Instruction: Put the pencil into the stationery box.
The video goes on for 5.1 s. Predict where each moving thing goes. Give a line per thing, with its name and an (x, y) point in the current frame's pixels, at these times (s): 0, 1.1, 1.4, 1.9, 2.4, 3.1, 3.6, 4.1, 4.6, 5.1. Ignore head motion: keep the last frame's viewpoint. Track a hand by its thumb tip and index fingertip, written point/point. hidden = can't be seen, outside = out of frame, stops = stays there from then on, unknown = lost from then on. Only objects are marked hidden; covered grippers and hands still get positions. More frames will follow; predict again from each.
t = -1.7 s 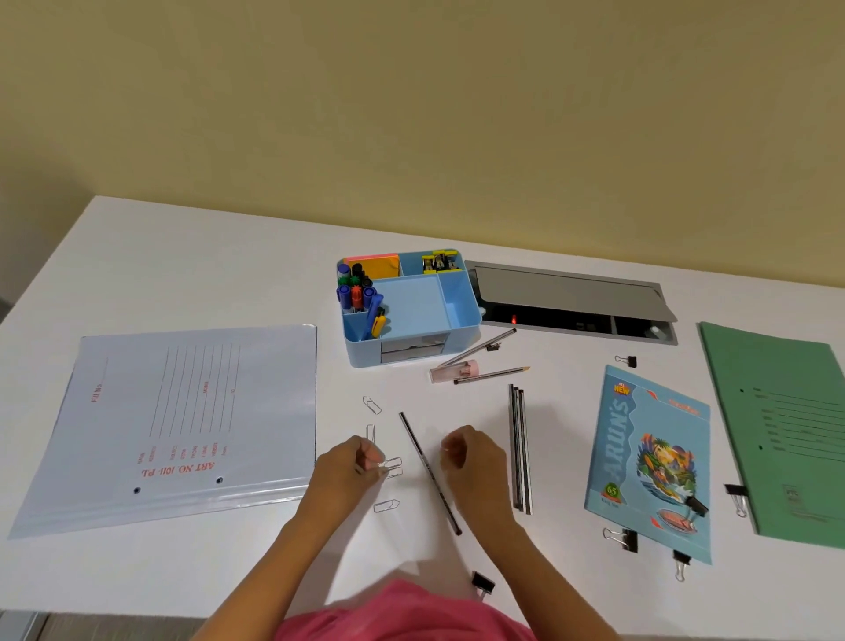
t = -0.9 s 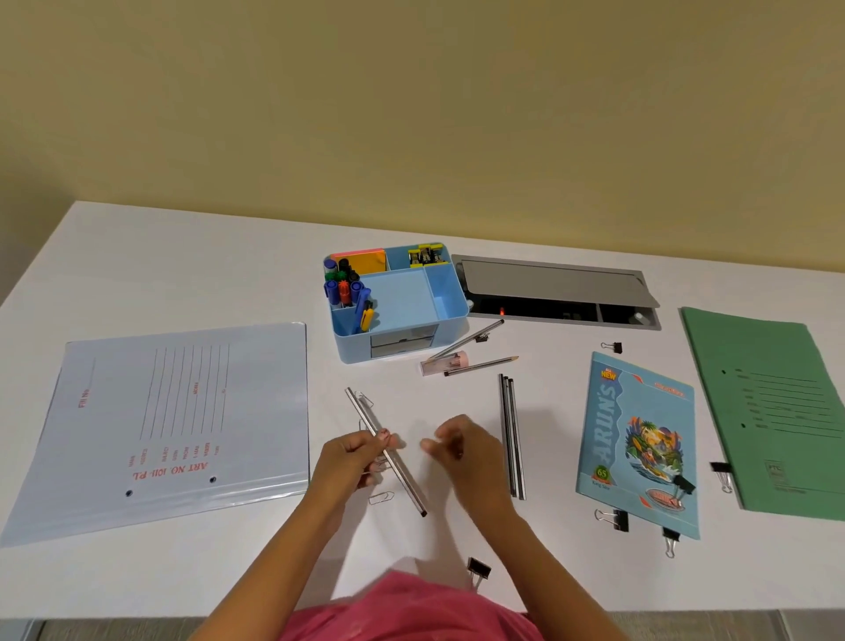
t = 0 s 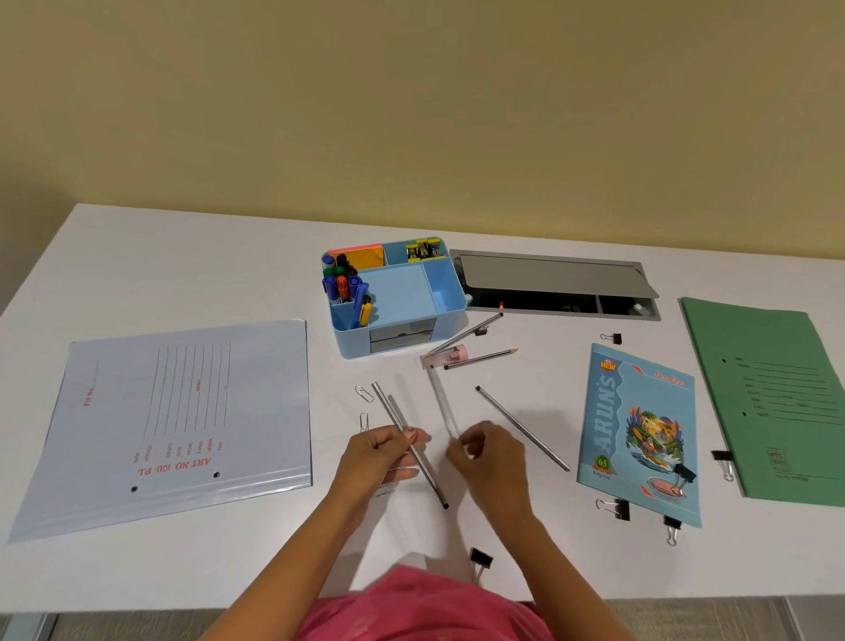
striped pencil: (411, 445) (416, 448) (424, 454) (429, 448) (427, 464) (398, 464) (406, 477) (382, 455) (371, 414) (392, 402)
striped pencil: (450, 423) (423, 440) (435, 446) (433, 442) (432, 463) (403, 466) (413, 478) hidden hidden hidden
striped pencil: (454, 427) (452, 418) (459, 440) (445, 429) (437, 462) (406, 466) hidden hidden hidden hidden
striped pencil: (523, 428) (523, 428) (523, 428) (523, 428) (523, 428) (520, 444) (437, 463) (392, 432) (381, 389) hidden
sharpened striped pencil: (463, 336) (463, 336) (463, 336) (463, 336) (463, 336) (463, 336) (463, 336) (463, 336) (465, 342) (501, 352)
left hand: (415, 431)/(428, 437) (428, 425)/(436, 432) (442, 431)/(453, 434) (444, 427)/(453, 431) (443, 442)/(460, 454) (419, 431)/(422, 448) (431, 443)/(445, 460) (408, 418)/(406, 435) (386, 386)/(404, 388) (412, 381)/(421, 378)
right hand: (451, 442)/(461, 444) (471, 422)/(461, 420) (493, 411)/(462, 414) (472, 394)/(446, 383) (456, 383)/(437, 377) (536, 452)/(531, 443) (454, 426)/(438, 427) (501, 348)/(485, 333) (498, 333)/(493, 323) (520, 385)/(512, 374)

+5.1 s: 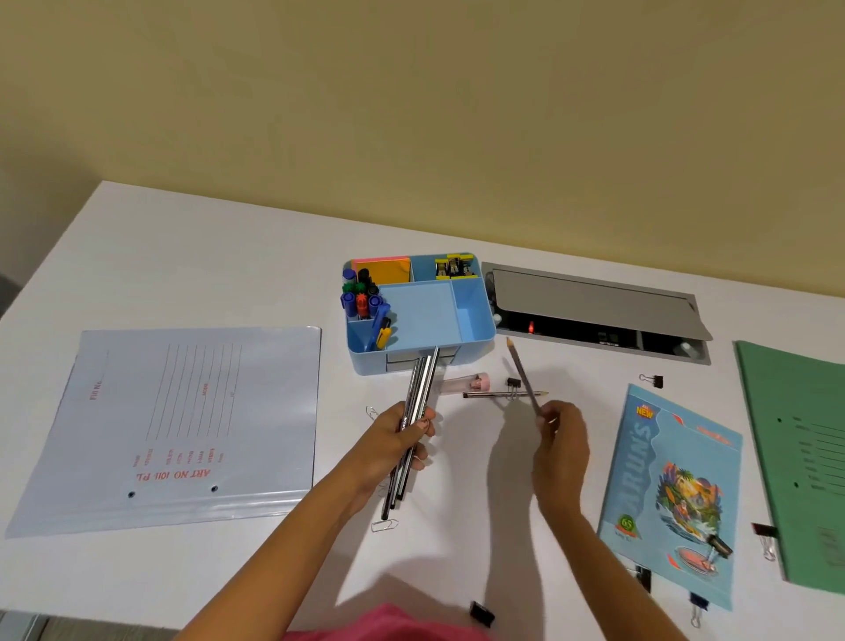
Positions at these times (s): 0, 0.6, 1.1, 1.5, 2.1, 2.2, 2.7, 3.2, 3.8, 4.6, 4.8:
striped pencil: (404, 436) (411, 451) (402, 456) (422, 473) hidden hidden hidden hidden hidden hidden hidden
sharpened striped pencil: (528, 387) (414, 418) (413, 424) (442, 446) (457, 424) (459, 436) (467, 438) (478, 431) (496, 430) (523, 305) (503, 289)
short striped pencil: (504, 394) (506, 396) (488, 422) (461, 415) hidden hidden hidden hidden hidden hidden hidden
left hand: (427, 418)/(438, 415) (435, 418)/(436, 437) (433, 413)/(430, 440) (439, 404)/(473, 438) (465, 440)/(485, 425) (459, 440)/(484, 438) (461, 441)/(482, 450) (463, 436)/(484, 429) (448, 441)/(472, 445) (425, 399)/(439, 385) (421, 425)/(440, 418)
right hand: (545, 426)/(537, 414) (500, 425)/(489, 406) (502, 432)/(493, 421) (455, 449)/(444, 450) (430, 423)/(425, 412) (434, 434)/(430, 417) (441, 446)/(437, 429) (454, 445)/(452, 431) (497, 440)/(494, 421) (539, 305)/(542, 293) (520, 280)/(512, 277)

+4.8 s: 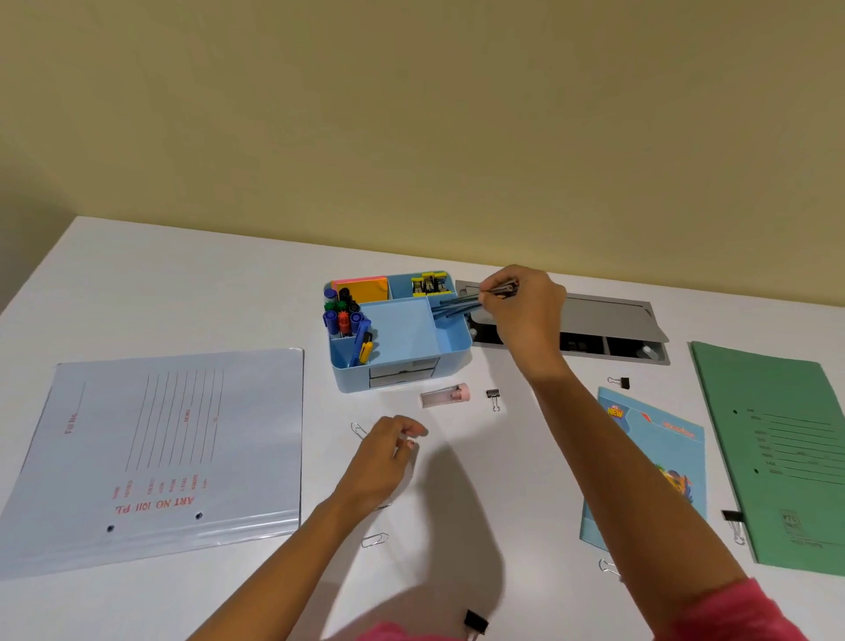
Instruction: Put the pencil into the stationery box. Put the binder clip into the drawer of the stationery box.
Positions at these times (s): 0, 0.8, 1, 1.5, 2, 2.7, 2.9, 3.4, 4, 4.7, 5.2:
sharpened striped pencil: (474, 300) (458, 327) (454, 339) (452, 340) (459, 345) stops
clear tube with pink cap: (445, 395) (445, 395) (445, 395) (445, 395) (444, 396) (477, 297) (464, 302) (447, 325) (442, 330) stops
black binder clip: (475, 622) (475, 622) (475, 622) (475, 622) (475, 622) (475, 622) (475, 622) (475, 622) (475, 622) (475, 622) (481, 597)
left hand: (405, 436)/(423, 428) (400, 447)/(425, 440) (399, 449)/(425, 443) (399, 449)/(423, 444) (400, 449)/(423, 445) (393, 455)/(415, 454) (397, 455)/(415, 454) (394, 456)/(416, 454) (391, 458)/(413, 453) (399, 518)/(417, 516) (424, 544)/(451, 537)
right hand: (489, 291)/(482, 288) (464, 322)/(455, 321) (453, 342)/(448, 336) (464, 325)/(462, 324) (458, 420)/(458, 387) (477, 309)/(495, 298) (458, 315)/(475, 308) (433, 313)/(463, 305) (499, 401)/(505, 408) (464, 579)/(478, 570) (484, 591)/(479, 579)

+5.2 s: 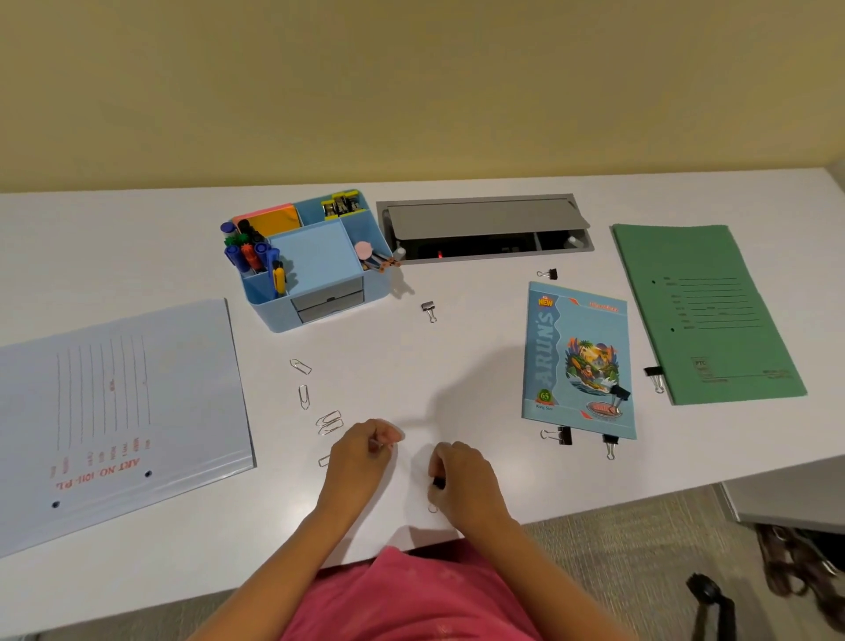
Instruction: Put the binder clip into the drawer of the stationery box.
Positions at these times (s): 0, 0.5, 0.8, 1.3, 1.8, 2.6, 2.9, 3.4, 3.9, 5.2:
black binder clip: (438, 484) (437, 441) (454, 442) (485, 439) (509, 438) hidden hidden hidden hidden hidden
black binder clip: (562, 435) (562, 435) (559, 437) (543, 435) (516, 433) hidden hidden hidden hidden hidden
black binder clip: (610, 440) (610, 440) (610, 440) (610, 440) (593, 436) (560, 427) (552, 428) hidden hidden hidden
black binder clip: (618, 394) (618, 394) (618, 394) (618, 394) (618, 394) (618, 394) (625, 391) (566, 402) (548, 409) hidden
black binder clip: (654, 373) (654, 373) (654, 373) (654, 373) (654, 373) (654, 373) (654, 373) (654, 373) (654, 373) (527, 376)
left hand: (378, 450)/(401, 439) (446, 432)/(468, 436) (463, 434)/(479, 439) (494, 429)/(513, 433) (516, 423)/(537, 429) (553, 424)/(570, 423) (556, 419)/(572, 425) (557, 413)/(572, 415) (560, 396)/(574, 400) (540, 371)/(545, 369)
right hand: (439, 478)/(434, 469) (454, 424)/(460, 417) (556, 434)/(559, 419) (538, 437)/(543, 425) (591, 426)/(587, 409) (554, 418)/(556, 412) (619, 410)/(621, 376) (586, 406)/(580, 392) (622, 384)/(616, 355) (539, 381)/(526, 363)

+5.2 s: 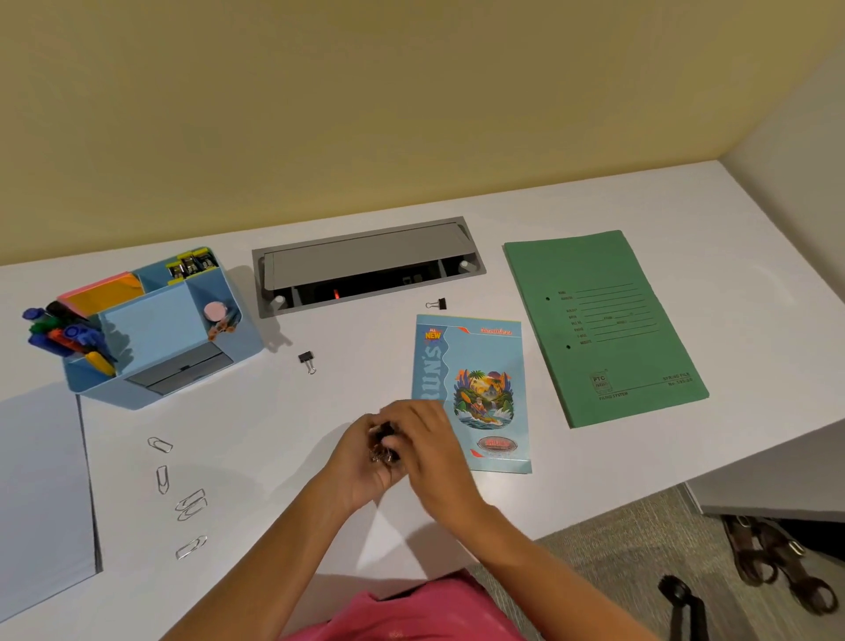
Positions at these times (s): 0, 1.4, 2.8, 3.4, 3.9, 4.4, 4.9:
small black binder clip: (440, 304) (332, 396) hidden hidden hidden hidden hidden
clear stationery box drawer: (177, 366) (177, 366) (177, 366) (162, 368) (162, 379) (131, 381) (131, 381)
left hand: (401, 422)/(407, 419) (329, 372)/(332, 366) (228, 410)/(250, 390) (172, 372)/(179, 367) (190, 393)/(196, 386) (176, 418)/(201, 396) (178, 422)/(209, 398)
right hand: (395, 436)/(379, 418) (343, 351)/(324, 341) unknown

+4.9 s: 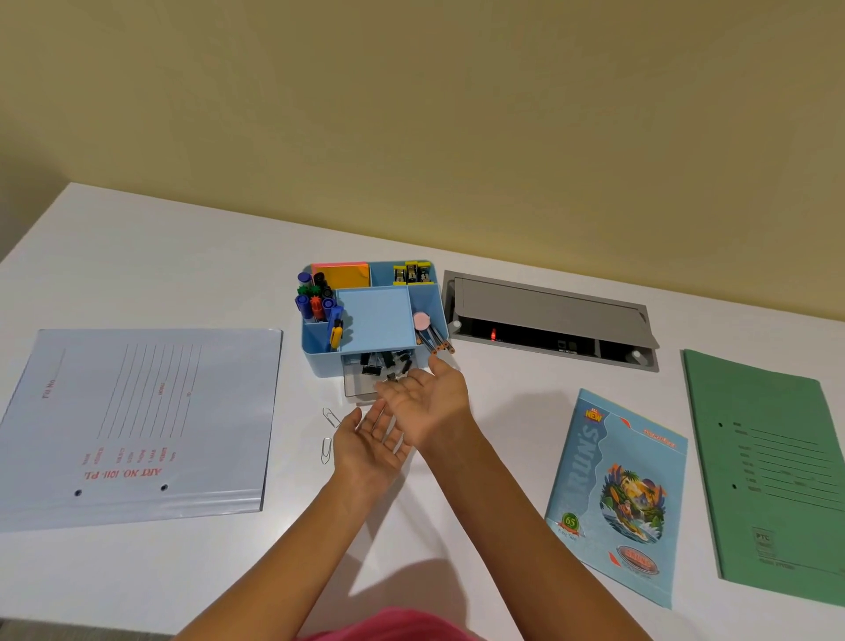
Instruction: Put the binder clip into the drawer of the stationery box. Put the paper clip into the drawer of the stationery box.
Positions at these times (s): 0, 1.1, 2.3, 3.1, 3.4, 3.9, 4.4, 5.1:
silver paper clip: (345, 491) (345, 491) (345, 491) (340, 494) (345, 469) (366, 458) hidden hidden
silver paper clip: (336, 524) (336, 524) (340, 523) (309, 468) hidden hidden hidden hidden
silver paper clip: (326, 451) (326, 451) (326, 451) (326, 451) (326, 451) (333, 453) (312, 453) (314, 421)
left hand: (365, 409)/(394, 398) (359, 386)/(379, 373) (345, 524)/(338, 513) (297, 469)/(317, 463) (310, 436)/(317, 470) (321, 445)/(319, 442) (313, 462)/(305, 461) (311, 428)/(321, 424)
right hand: (423, 360)/(406, 377) (405, 423)/(400, 413) (357, 480)/(364, 473) (352, 483)/(359, 482) (343, 484)/(349, 486) (356, 434)/(347, 436) (336, 412)/(351, 407) (321, 432)/(326, 440)

